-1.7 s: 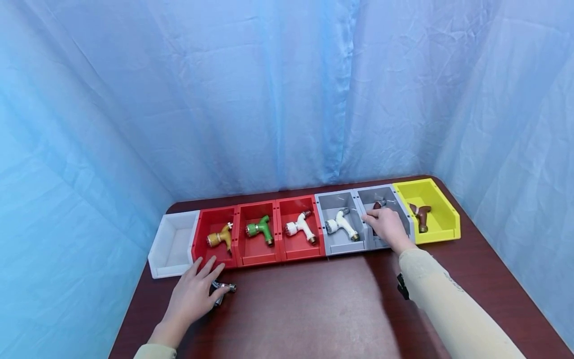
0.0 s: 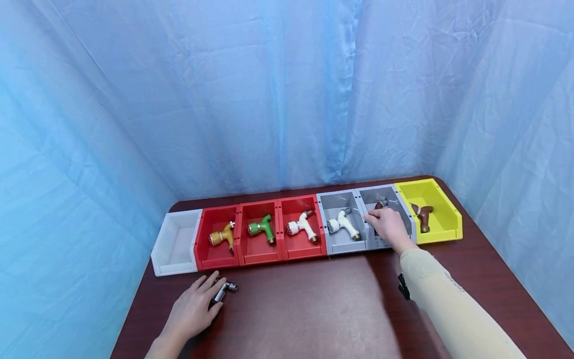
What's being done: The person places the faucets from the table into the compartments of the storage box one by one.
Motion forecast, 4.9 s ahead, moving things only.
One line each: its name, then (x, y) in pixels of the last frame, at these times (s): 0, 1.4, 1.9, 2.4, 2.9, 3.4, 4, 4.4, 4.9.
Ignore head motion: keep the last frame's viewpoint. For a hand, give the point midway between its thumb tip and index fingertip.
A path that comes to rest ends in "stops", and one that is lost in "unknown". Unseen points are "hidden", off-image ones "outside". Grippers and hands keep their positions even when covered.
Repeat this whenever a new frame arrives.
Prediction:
chrome metal faucet: (221, 292) (223, 291) (222, 289) (221, 284) (218, 272) (205, 252) (190, 238) (180, 232) (175, 229)
left hand: (226, 290) (231, 290) (227, 290) (230, 293) (228, 283) (217, 265) (204, 248) (194, 242) (189, 235)

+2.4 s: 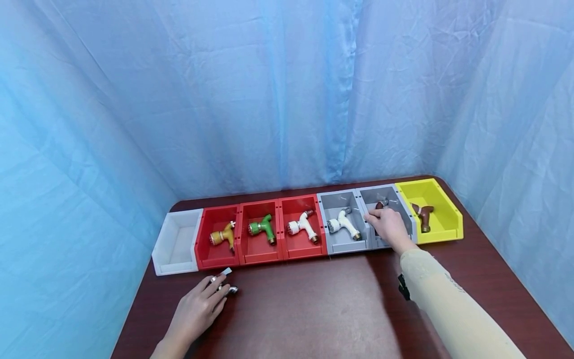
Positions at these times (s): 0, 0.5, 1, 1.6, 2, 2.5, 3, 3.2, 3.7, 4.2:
chrome metal faucet: (222, 283) (218, 271) (206, 252) (190, 238) (181, 232) (176, 229) (176, 228) (177, 229) (186, 243) hidden
left hand: (230, 292) (228, 283) (217, 264) (205, 247) (195, 241) (190, 234) stops

